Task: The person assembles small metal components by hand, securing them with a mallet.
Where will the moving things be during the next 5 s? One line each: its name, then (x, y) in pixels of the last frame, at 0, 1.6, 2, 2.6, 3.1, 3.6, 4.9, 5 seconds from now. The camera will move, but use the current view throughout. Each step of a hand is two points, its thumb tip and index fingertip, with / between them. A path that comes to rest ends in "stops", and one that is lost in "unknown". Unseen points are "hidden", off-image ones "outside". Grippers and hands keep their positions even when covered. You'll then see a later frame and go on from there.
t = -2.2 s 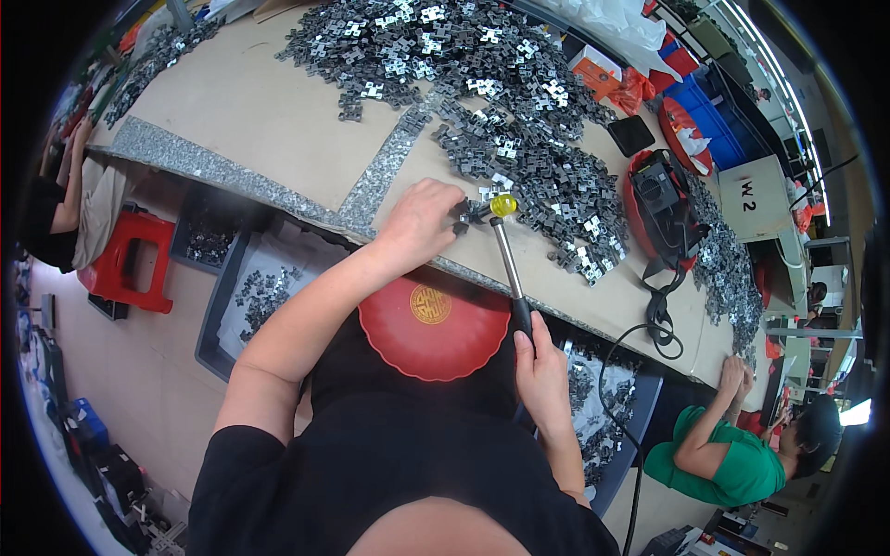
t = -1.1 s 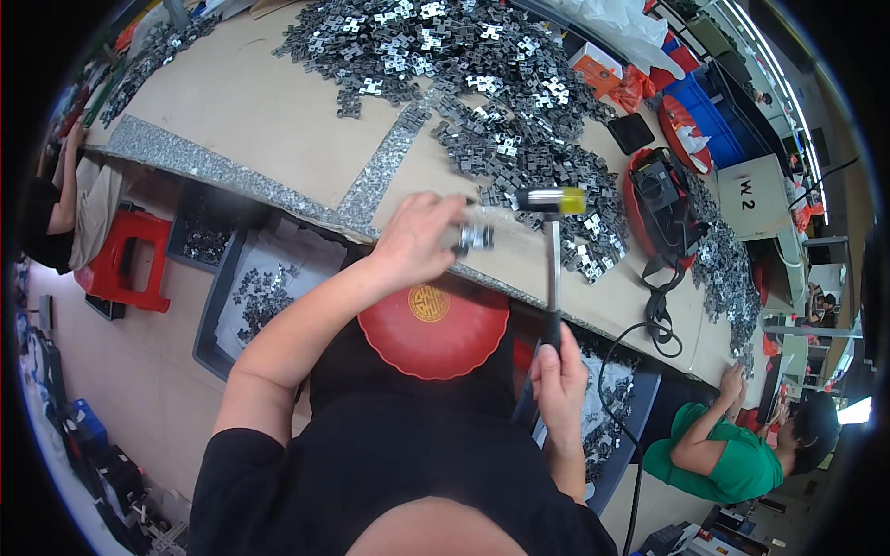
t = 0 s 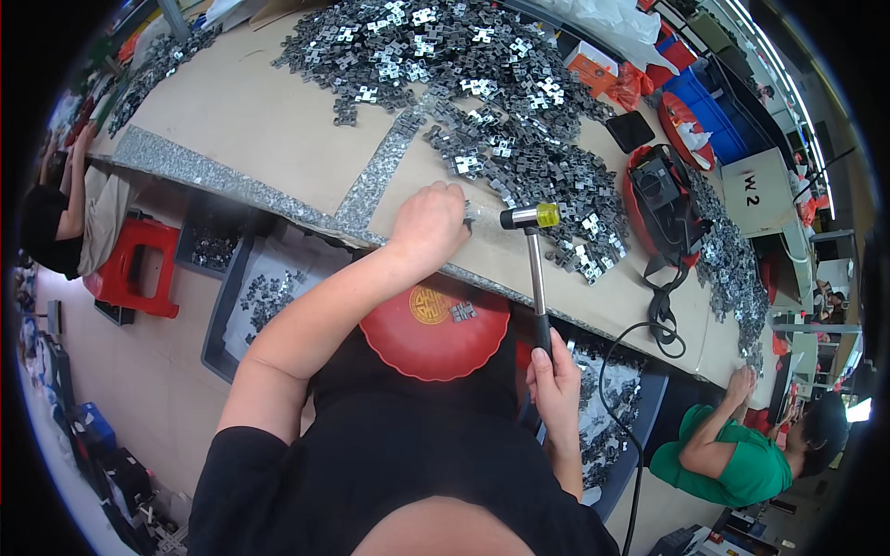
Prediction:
mallet with yellow and black head: (538, 289) (542, 282) (525, 277) (559, 279) (546, 289) (518, 287) (541, 294) (542, 294)
small metal hinge: (473, 214) (478, 221) (477, 222) (471, 327) (471, 327) (471, 327) hidden hidden
small metal hinge: hidden hidden hidden (506, 190) (483, 222) (481, 230) (446, 320) (446, 320)
left hand: (455, 230)/(453, 203) (459, 243)/(465, 191) (461, 246)/(466, 188) (480, 194)/(498, 184) (463, 231)/(484, 204) (465, 243)/(481, 200) (445, 221)/(457, 203) (440, 223)/(454, 208)

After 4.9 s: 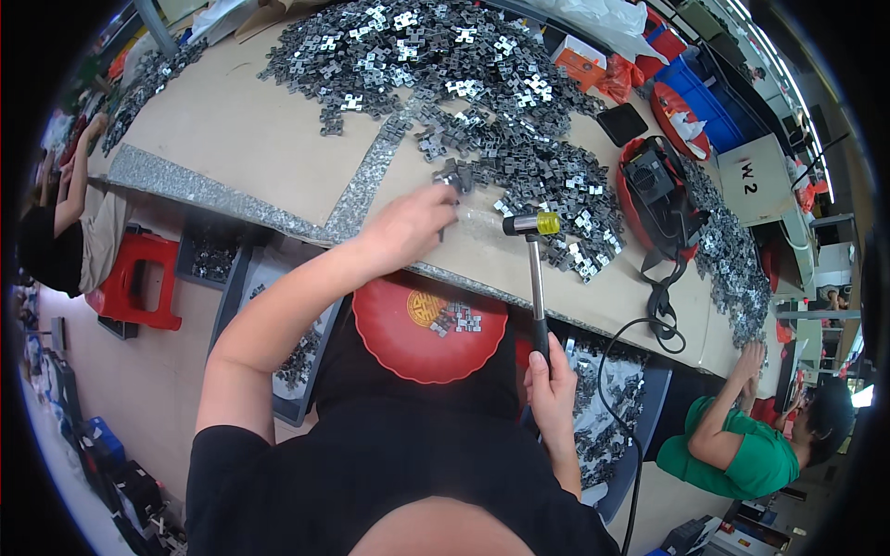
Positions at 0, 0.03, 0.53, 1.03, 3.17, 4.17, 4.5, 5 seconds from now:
mallet with yellow and black head: (537, 295) (537, 295) (542, 290) (516, 292) (573, 309) (546, 291) (506, 289) (556, 301)
small metal hinge: (451, 182) (454, 195) (476, 229) (479, 235) hidden hidden hidden hidden
small metal hinge: hidden hidden (448, 183) (448, 183) (486, 238) (442, 306) stops
small metal hinge: hidden hidden hidden hidden hidden (457, 192) (464, 231) (475, 230)
left hand: (437, 225)/(449, 207) (432, 228)/(446, 212) (450, 243)/(466, 210) (458, 250)/(475, 210) (460, 255)/(469, 206) (441, 208)/(446, 184) (442, 228)/(461, 207) (455, 251)/(464, 200)
right hand: (535, 357)/(544, 330) (536, 357)/(544, 329) (538, 354)/(547, 327) (525, 356)/(535, 337) (538, 362)/(554, 337) (542, 353)/(547, 327) (517, 353)/(527, 329) (542, 355)/(552, 327)

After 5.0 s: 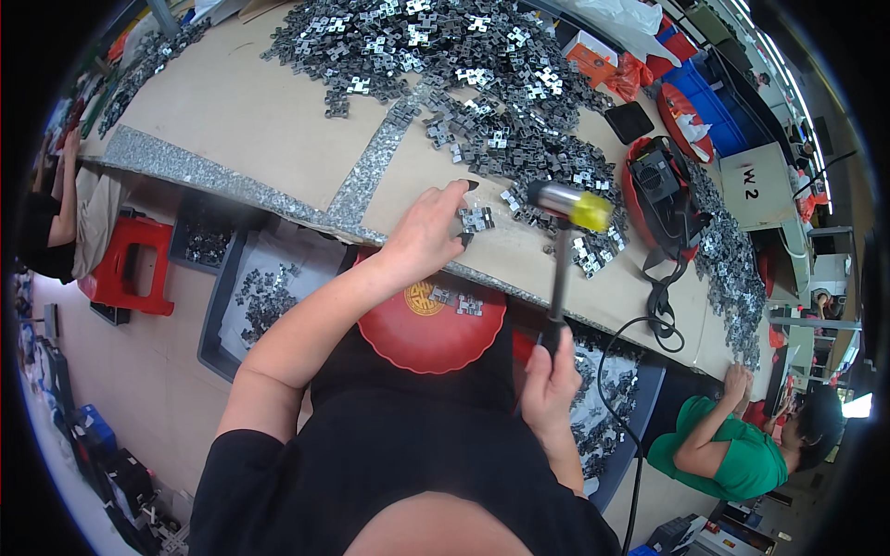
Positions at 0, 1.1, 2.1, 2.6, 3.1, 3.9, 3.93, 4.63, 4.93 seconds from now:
mallet with yellow and black head: (558, 295) (545, 284) (512, 283) (529, 285) (547, 279) (514, 267) (515, 266) (561, 278) (561, 274)
small metal hinge: (476, 220) (459, 314) (459, 314) (459, 314) hidden hidden hidden hidden hidden
small metal hinge: hidden (446, 172) (477, 231) (472, 229) (442, 319) (442, 319) (442, 319) hidden hidden
small metal hinge: hidden (480, 175) (480, 175) (480, 175) (483, 176) (478, 210) (479, 210) (464, 280) (397, 281)
left hand: (456, 241)/(467, 190) (426, 170)/(454, 154) (456, 246)/(464, 196) (455, 247)/(465, 199) (451, 178)/(476, 160) (455, 217)/(474, 179) (456, 219)/(474, 179) (443, 275)/(464, 248) (482, 201)/(501, 185)
right hand: (542, 348)/(552, 320) (542, 344)/(546, 319) (520, 349)/(532, 327) (531, 349)/(542, 325) (542, 340)/(550, 314) (524, 331)/(533, 312) (526, 333)/(535, 312) (552, 338)/(558, 315) (550, 337)/(557, 312)

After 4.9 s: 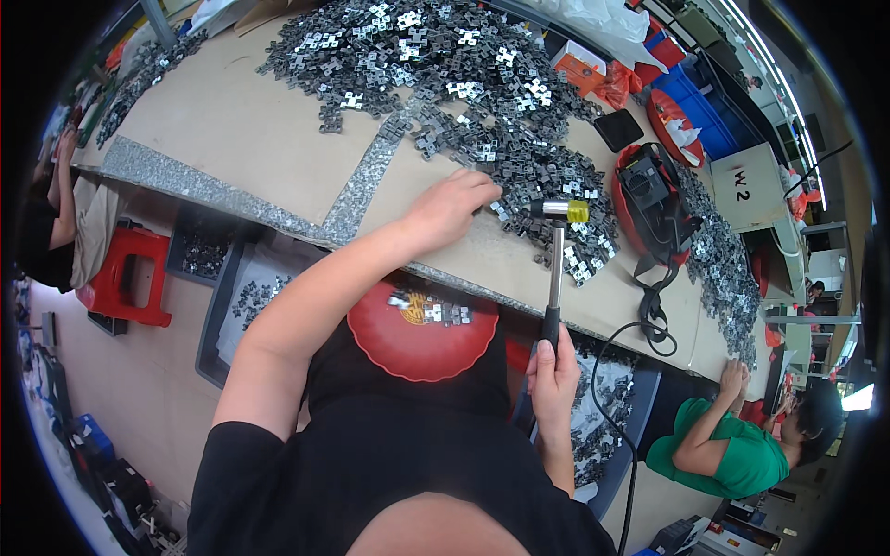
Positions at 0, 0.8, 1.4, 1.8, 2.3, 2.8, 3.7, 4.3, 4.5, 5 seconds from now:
mallet with yellow and black head: (555, 284) (534, 298) (519, 299) (510, 281) (532, 282) (556, 278) (501, 294) (497, 298) (533, 304) (523, 293)
small metal hinge: (498, 208) (489, 245) (494, 252) (494, 252) (494, 252) (494, 252) (468, 240) (463, 244) (467, 258) (457, 320)
small metal hinge: hidden hidden (443, 208) (463, 222) (465, 223) (456, 260) (402, 319) stops
left hand: (476, 213)/(494, 196) (459, 227)/(500, 211) (434, 208)/(455, 191) (443, 237)/(456, 189) (446, 242)/(457, 185) (434, 263)/(459, 218) (442, 245)/(463, 207) (447, 255)/(465, 206) (443, 274)/(466, 229) (416, 156)/(417, 132)
right hand: (544, 346)/(551, 320) (533, 361)/(539, 339) (523, 361)/(532, 340) (515, 348)/(526, 324) (525, 349)/(537, 324) (543, 341)/(549, 316) (513, 356)/(523, 335) (512, 358)/(520, 336) (525, 365)/(532, 341) (525, 355)/(530, 328)

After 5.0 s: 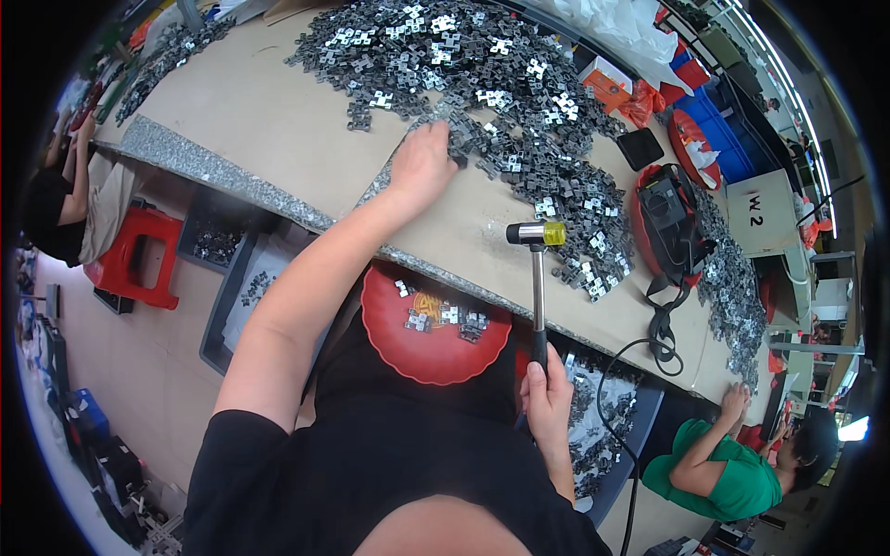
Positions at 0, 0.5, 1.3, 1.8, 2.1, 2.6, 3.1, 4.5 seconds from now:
mallet with yellow and black head: (538, 304) (521, 298) (516, 299) (511, 296) (560, 305) (543, 305) (542, 300) (553, 313)
small metal hinge: (453, 147) (481, 236) (483, 240) (477, 238) (469, 300) hidden hidden hidden
small metal hinge: hidden hidden hidden hidden hidden (434, 119) (481, 233) (480, 305)
left hand: (441, 160)/(444, 137) (462, 230)/(483, 224) (463, 255)/(478, 202) (461, 252)/(473, 202) (459, 278)/(480, 258) (428, 157)/(434, 128) (464, 252)/(479, 231) (452, 296)/(479, 275)

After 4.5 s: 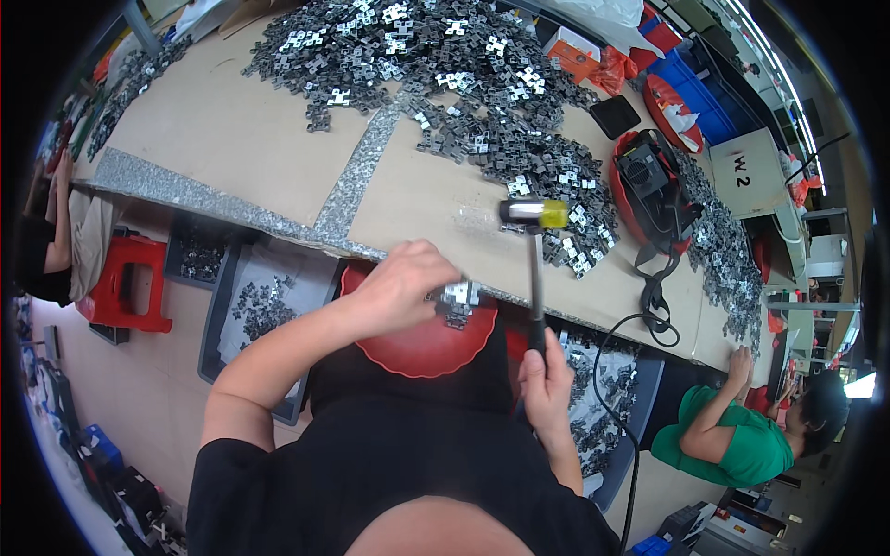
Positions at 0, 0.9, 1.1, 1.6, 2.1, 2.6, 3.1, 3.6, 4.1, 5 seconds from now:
mallet with yellow and black head: (537, 293) (498, 279) (498, 276) (515, 287) (547, 284) (498, 282) (562, 302) (552, 289) (545, 278) (520, 284)
small metal hinge: hidden (456, 221) (454, 221) (460, 241) (435, 325) (435, 325) (435, 325) hidden hidden hidden
small metal hinge: hidden hidden hidden hidden (486, 168) (454, 226) (464, 223) (461, 300) hidden hidden
small metal hinge: hidden hidden hidden hidden hidden (482, 185) (482, 185) (482, 185) (488, 195) (465, 222)
left hand: (431, 287)/(455, 262) (440, 242)/(449, 188) (441, 243)/(447, 186) (433, 262)/(454, 215) (475, 183)/(482, 161) (422, 233)/(445, 203) (440, 250)/(446, 202) (431, 288)/(451, 258) (456, 211)/(479, 186) (440, 242)/(449, 194)
right hand: (531, 354)/(539, 326) (509, 342)/(520, 322) (514, 344)/(523, 321) (517, 351)/(523, 325) (543, 343)/(545, 316) (510, 345)/(519, 322) (535, 357)/(551, 329) (543, 348)/(550, 320) (541, 339)/(548, 314) (525, 350)/(532, 325)

